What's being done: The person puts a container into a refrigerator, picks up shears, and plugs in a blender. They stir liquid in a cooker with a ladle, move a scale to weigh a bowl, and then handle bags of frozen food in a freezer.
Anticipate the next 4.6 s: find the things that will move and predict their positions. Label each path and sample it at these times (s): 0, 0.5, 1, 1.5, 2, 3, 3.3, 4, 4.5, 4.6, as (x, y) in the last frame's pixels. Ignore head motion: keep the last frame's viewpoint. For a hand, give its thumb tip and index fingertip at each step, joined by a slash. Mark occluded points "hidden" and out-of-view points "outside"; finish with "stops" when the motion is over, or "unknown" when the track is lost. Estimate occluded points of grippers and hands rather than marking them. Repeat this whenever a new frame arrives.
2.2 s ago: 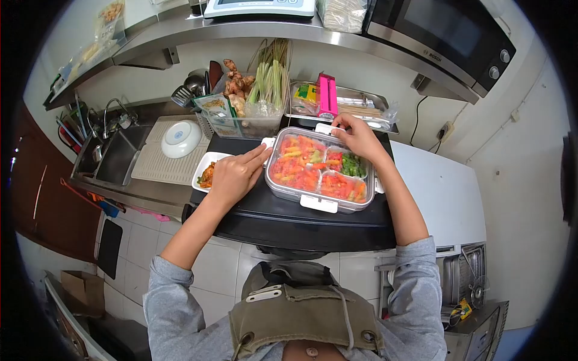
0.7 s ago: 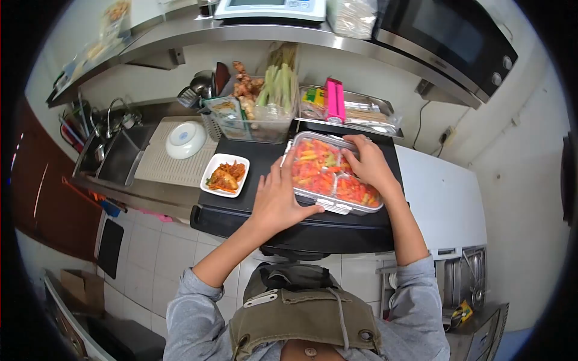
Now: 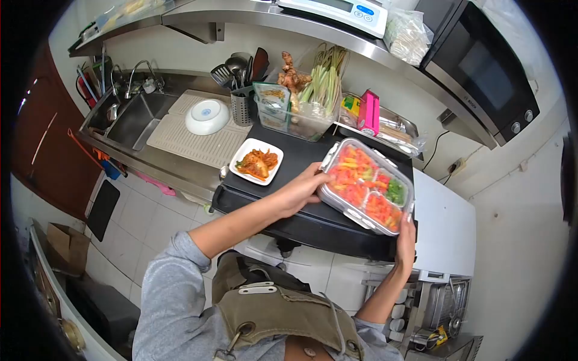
clear lidded container of chili peppers: (368, 186) (185, 198) (142, 178) (196, 245) (275, 254) hidden hidden hidden hidden hidden
black refrigerator door: (312, 231) (312, 231) (303, 245) (329, 315) (366, 328) (348, 327) (338, 316) (322, 252) (344, 236) (329, 245)
left hand: (335, 177)/(331, 169) (130, 184)/(151, 185) (105, 186)/(118, 177) (165, 233)/(179, 231) (251, 255)/(258, 252) (267, 273)/(273, 268) (199, 262)/(197, 264) (168, 253)/(170, 256) (182, 255)/(184, 255) (187, 250)/(188, 251)
right hand: (407, 213)/(399, 209) (252, 242)/(261, 215) (225, 224)/(226, 228) (246, 357)/(235, 360) outside outside outside/(241, 360) (206, 253)/(203, 245) (239, 202)/(251, 200) (236, 203)/(249, 198)

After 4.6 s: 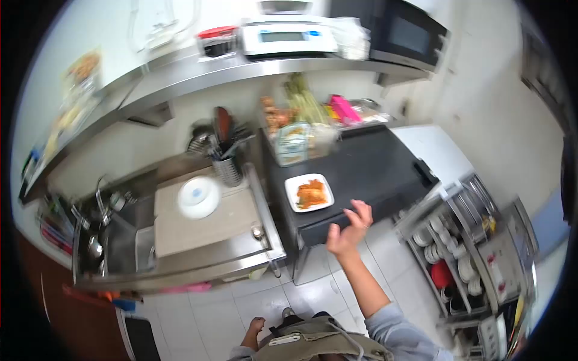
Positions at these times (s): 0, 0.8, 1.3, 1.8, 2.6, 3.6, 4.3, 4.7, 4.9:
left hand: (264, 319)/(264, 320) (330, 310)/(327, 309) (401, 340)/(398, 339) (414, 355)/(412, 354) (424, 358)/(421, 357) (427, 351)/(423, 350) (424, 349)/(420, 348) (432, 329)/(429, 329) (431, 326)/(428, 326)
right hand: (334, 224)/(347, 210) outside outside unknown

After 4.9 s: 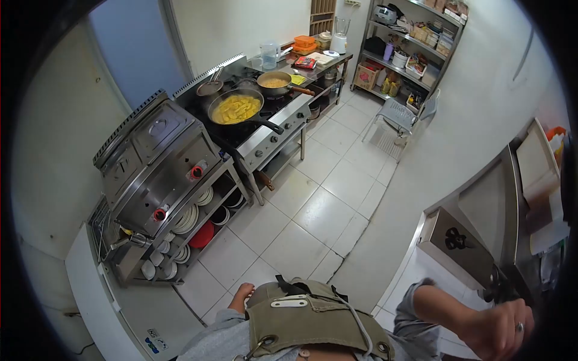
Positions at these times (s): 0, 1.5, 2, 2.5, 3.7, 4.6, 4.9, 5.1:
white blender lid with purple cap: (331, 53) (331, 53) (331, 53) (331, 53) (331, 53) (331, 53) (332, 50) (325, 39)
left hand: (254, 285)/(255, 286) (264, 291)/(264, 292) unknown

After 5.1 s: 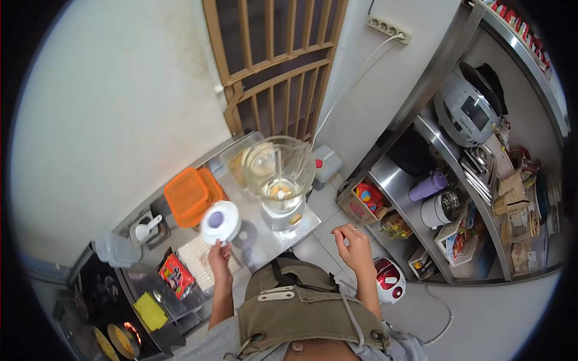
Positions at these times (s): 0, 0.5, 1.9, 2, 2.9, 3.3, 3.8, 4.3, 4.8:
white blender lid with purple cap: (219, 222) (159, 168) (279, 164) (278, 164) (278, 170) (279, 169) (279, 169) (279, 174) (279, 176)
clear blender jar: (279, 171) (279, 171) hidden hidden hidden hidden hidden (283, 179) (283, 183)
white blender plug and cord: (400, 37) (400, 37) (296, 112) (296, 117) (318, 141) (322, 162) (321, 176) (329, 124) (303, 133)
left hand: (217, 240)/(222, 240) (172, 199)/(177, 191) (252, 177)/(255, 191) (252, 175)/(253, 190) (238, 164)/(240, 163) (242, 140)/(253, 143) (249, 130)/(260, 139) (232, 163)/(244, 159) (270, 204)/(252, 195)
right hand: (339, 233)/(338, 233) (405, 64)/(396, 62) (296, 131)/(288, 125) (297, 135)/(289, 129) (322, 172)/(314, 156) (323, 183)/(314, 174) (319, 191)/(310, 185) (318, 144)/(315, 143) (295, 138)/(297, 148)

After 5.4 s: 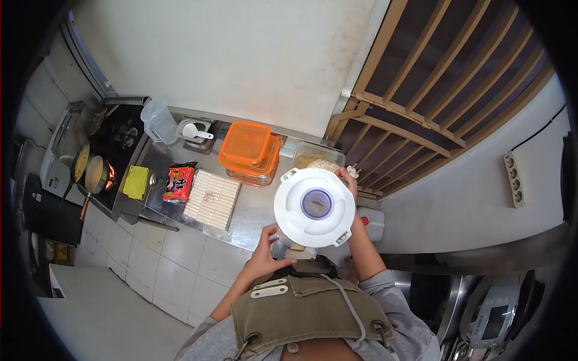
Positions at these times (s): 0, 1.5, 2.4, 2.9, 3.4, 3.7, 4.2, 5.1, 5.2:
white blender lid with purple cap: (315, 207) (251, 209) (235, 195) stops
clear blender jar: (312, 214) (256, 214) (247, 212) stops
white blender motor base: (294, 250) (305, 225) (305, 225) (305, 225) (305, 225) (305, 225) (305, 225) (300, 226) (298, 227)
white blender plug and cord: (352, 171) (271, 173) (280, 244) (401, 204) (379, 245) (323, 291) (265, 257) (271, 205) (273, 204)
left hand: (296, 262)/(279, 223) (245, 238)/(228, 213) (229, 231)/(206, 209) (250, 241)/(248, 244) (281, 209)/(281, 203) (278, 214)/(276, 209) (271, 252)/(279, 255) (280, 215)/(283, 215) (284, 215)/(288, 216)
right hand: (343, 168)/(337, 178) (259, 177)/(269, 183) (260, 245)/(254, 264) (405, 194)/(390, 194) (374, 236)/(369, 242) (318, 286)/(320, 291) (257, 260)/(259, 261) (332, 207)/(333, 206) (333, 209)/(331, 210)

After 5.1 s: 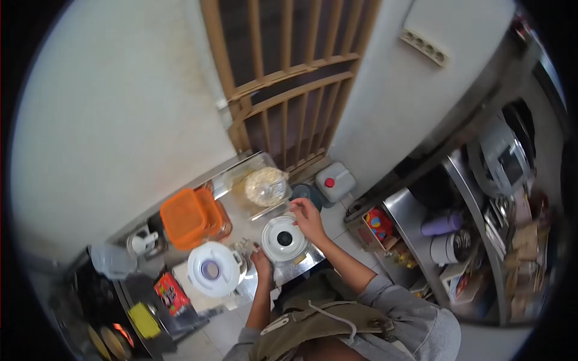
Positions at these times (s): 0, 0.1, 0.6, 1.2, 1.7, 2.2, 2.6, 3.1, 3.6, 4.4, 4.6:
white blender motor base: (284, 240) (284, 242) (295, 243) (379, 295) (393, 291) (404, 280) (404, 279) (405, 280) (411, 277) stops
white blender plug and cord: (247, 245) (249, 244) (324, 263) (385, 271) (401, 275) hidden hidden hidden hidden hidden hidden
left hand: (262, 247)/(264, 244) (264, 245)/(268, 242) (284, 239)/(293, 231) (385, 273)/(383, 275) (402, 276)/(399, 276) (410, 272)/(410, 277) (406, 267)/(407, 270) (399, 273)/(399, 270) (405, 277)/(406, 268) (397, 282)/(405, 273) (396, 284)/(404, 275)
right hand: (293, 206)/(293, 205) (296, 205)/(295, 206) (319, 217)/(312, 220) (403, 298)/(398, 292) (406, 301)/(405, 295) (411, 293)/(410, 290) (413, 290)/(412, 285) (404, 288)/(399, 290) (416, 280)/(411, 282) (415, 275)/(414, 281) (417, 275)/(414, 281)

